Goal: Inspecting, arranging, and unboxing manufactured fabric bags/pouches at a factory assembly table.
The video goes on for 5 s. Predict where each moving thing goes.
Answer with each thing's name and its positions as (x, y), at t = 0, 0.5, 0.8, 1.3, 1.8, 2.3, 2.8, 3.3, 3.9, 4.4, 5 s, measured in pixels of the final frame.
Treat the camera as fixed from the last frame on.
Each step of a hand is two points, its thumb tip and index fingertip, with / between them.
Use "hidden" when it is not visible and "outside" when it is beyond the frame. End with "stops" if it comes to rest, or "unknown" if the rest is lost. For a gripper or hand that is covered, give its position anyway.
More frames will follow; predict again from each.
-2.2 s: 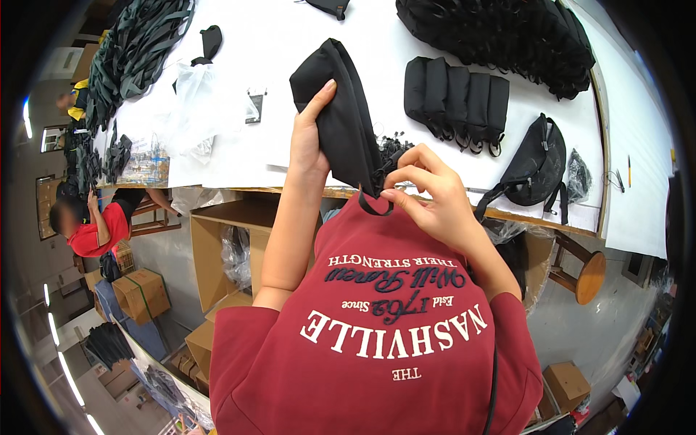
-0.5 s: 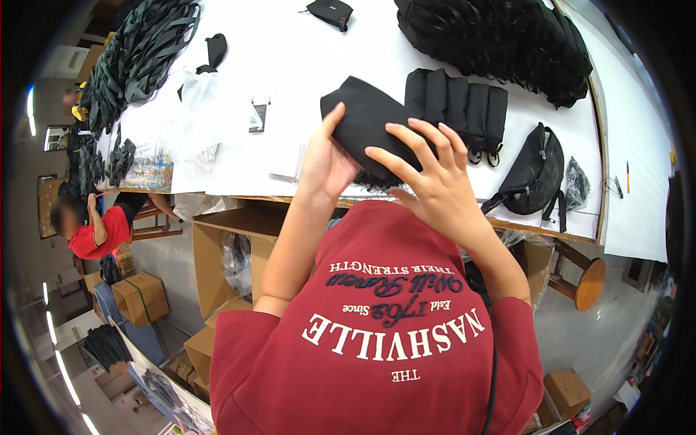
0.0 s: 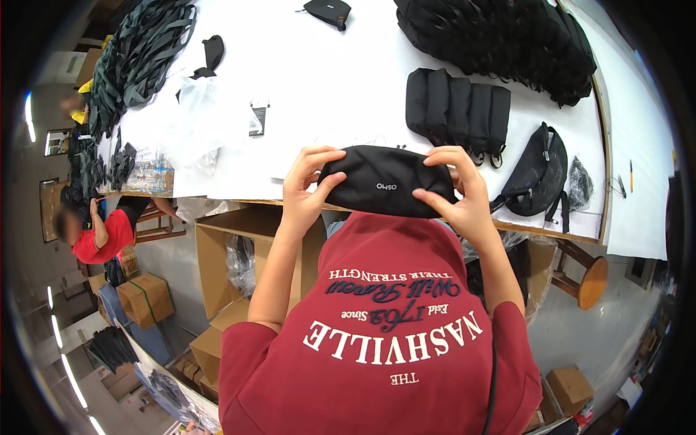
black zip pouch: (386, 182) (382, 184) (388, 193) (388, 259) (389, 268) (513, 115) (516, 131) stops
thin black tag string: hidden hidden hidden hidden hidden hidden hidden hidden (399, 156) (391, 165) (407, 181)
left hand: (343, 174)/(341, 157) (328, 171)/(326, 165) (333, 183)/(328, 171) (329, 277)/(331, 252) (334, 262)/(325, 257) (301, 163)/(297, 153) (340, 175)/(335, 173) (340, 168)/(335, 168) (358, 222)/(354, 219) (387, 170)/(393, 164) (305, 164)/(271, 142)
right hand: (421, 194)/(429, 161) (432, 169)/(440, 160) (433, 186)/(437, 170) (445, 279)/(447, 258) (446, 251)/(454, 246) (532, 140)/(529, 148) (527, 140)/(531, 140) (435, 153)/(427, 154) (405, 142)/(394, 153) (391, 167)/(392, 183) (409, 170)/(406, 185)

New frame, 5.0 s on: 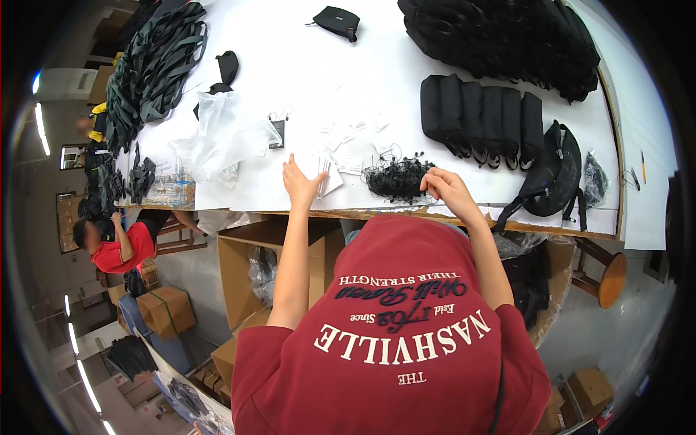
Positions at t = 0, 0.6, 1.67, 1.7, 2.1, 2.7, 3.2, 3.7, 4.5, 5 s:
black zip pouch: (337, 22) (337, 22) (337, 22) (337, 22) (337, 22) (341, 25) (414, 94) (408, 143) (404, 158) (405, 160)
black folded hang tag: hidden (327, 171) (383, 214) (382, 211) (390, 154) (425, 124) hidden hidden hidden hidden
thin black tag string: (425, 187) (410, 187) (390, 191) (390, 190) (397, 138) hidden hidden hidden hidden hidden
left hand: (325, 175)/(291, 154) (339, 176)/(331, 159) (383, 188)/(384, 186) (383, 185)/(385, 183) (394, 129)/(392, 134) (361, 56)/(352, 58) (402, 144)/(404, 138) (396, 173)/(397, 172) (409, 183)/(408, 184) (410, 187)/(408, 187)
right hand: (427, 176)/(425, 191) (410, 181)/(410, 190) (396, 193)/(398, 189) (395, 192)/(398, 188) (403, 152)/(403, 156) (431, 132)/(429, 135) (421, 149)/(422, 148) (414, 185)/(415, 181) (423, 184)/(424, 172) (423, 186)/(424, 176)

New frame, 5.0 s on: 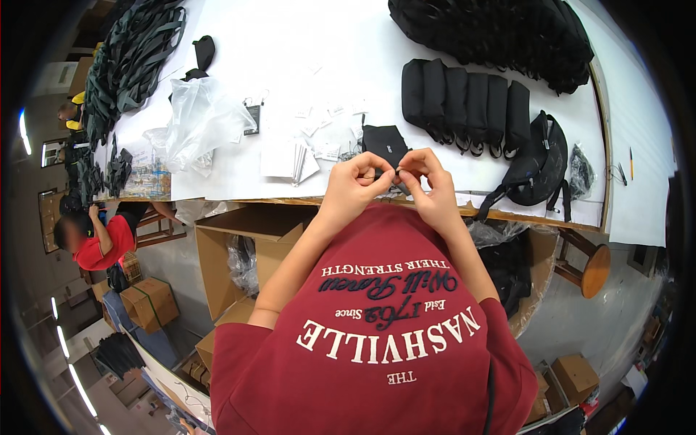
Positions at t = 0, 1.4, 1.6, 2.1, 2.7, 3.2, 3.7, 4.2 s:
black zip pouch: (384, 147) (387, 170) (381, 171) (374, 176) (344, 168) (358, 189) (369, 204) (368, 188)
black folded hang tag: hidden hidden (391, 209) (388, 212) (422, 212) (478, 108) (413, 106) (439, 99)
left hand: (390, 174)/(387, 174) (374, 180)/(380, 171) (369, 181)/(375, 170) (360, 186)/(366, 178) (349, 207)/(334, 195) (346, 201)/(338, 197) (364, 226)/(356, 216) (349, 200)/(344, 186)
right hand: (403, 173)/(405, 163) (406, 169)/(412, 165) (400, 174)/(408, 171) (390, 181)/(399, 177) (406, 194)/(397, 188) (525, 158)/(480, 128) (427, 110)/(417, 120) (444, 105)/(443, 113)

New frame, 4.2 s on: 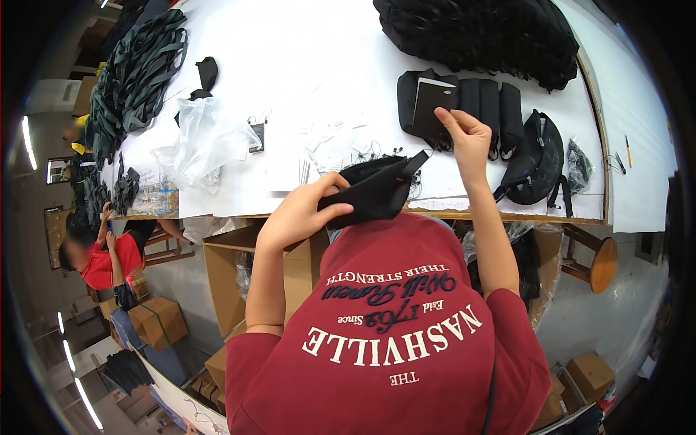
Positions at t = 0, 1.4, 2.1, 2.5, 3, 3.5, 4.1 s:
black zip pouch: (368, 191) (402, 188) (404, 182) (388, 167) (355, 146) (355, 141) (355, 170)
left hand: (353, 208)/(347, 195) (387, 202)/(389, 196) (334, 159)/(328, 157) (359, 155)/(332, 125) (352, 152)/(359, 141) (355, 145)/(349, 129) (319, 135)/(327, 119)
right hand: (437, 112)/(437, 120) (408, 203)/(416, 194) (413, 203)/(425, 202) (406, 195)/(408, 189) (392, 178)/(404, 167) (407, 193)/(401, 168) (424, 223)/(402, 197)

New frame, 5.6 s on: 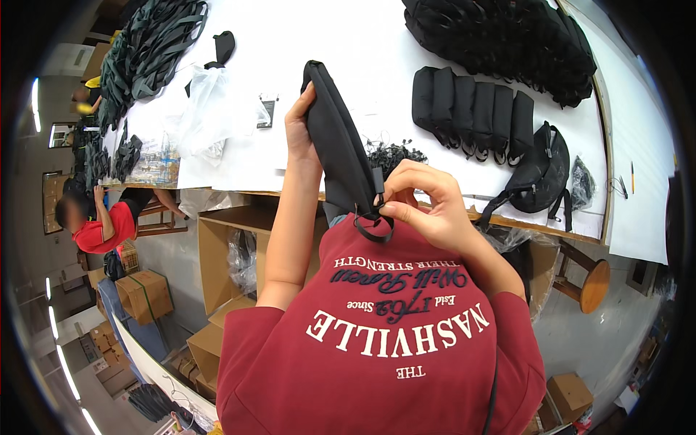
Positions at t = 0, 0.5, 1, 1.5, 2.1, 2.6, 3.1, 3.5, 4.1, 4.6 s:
black zip pouch: (341, 141) (338, 140) (373, 142) (396, 158) (389, 183) (391, 216) (388, 243) (393, 250) (533, 115) (525, 130)
left hand: (306, 85)/(326, 84) (307, 84)/(323, 83) (338, 120)/(317, 101) (359, 180)/(366, 129) (357, 179)/(361, 155) (346, 230)/(357, 215) (350, 229)/(348, 219) (347, 243)/(332, 239) (389, 149)/(383, 140) (420, 118)/(404, 115)
right hand: (384, 212)/(390, 204) (381, 206)/(386, 200) (415, 170)/(426, 137) (455, 151)/(445, 133) (426, 184)/(429, 163) (442, 235)/(454, 226) (439, 241)/(439, 231) (447, 241)/(461, 238) (548, 137)/(548, 144) (524, 148)/(531, 138)

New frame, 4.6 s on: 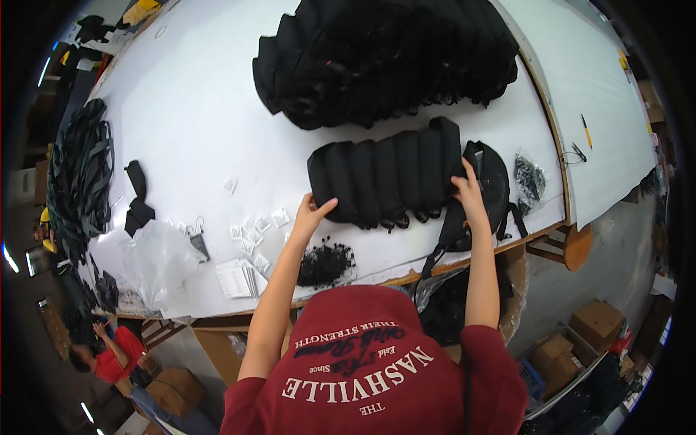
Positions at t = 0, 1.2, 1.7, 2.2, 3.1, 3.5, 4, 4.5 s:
row of black pouches: (375, 181) outside (400, 0) hidden hidden hidden hidden hidden
large open cardboard box: (231, 348) (231, 348) (231, 348) (231, 348) (231, 348) (231, 348) (231, 348) (212, 366)
left hand: (333, 200)/(319, 194) outside outside (254, 187)/(237, 175) (325, 361)/(328, 361) (308, 353)/(312, 352) (296, 348)/(298, 345) (274, 333)/(264, 330)
right hand: (452, 179)/(457, 159) outside (507, 18)/(504, 22) (516, 224)/(512, 231) (446, 216)/(442, 216) (508, 245)/(511, 239) (445, 321)/(448, 314) (380, 343)/(376, 341)

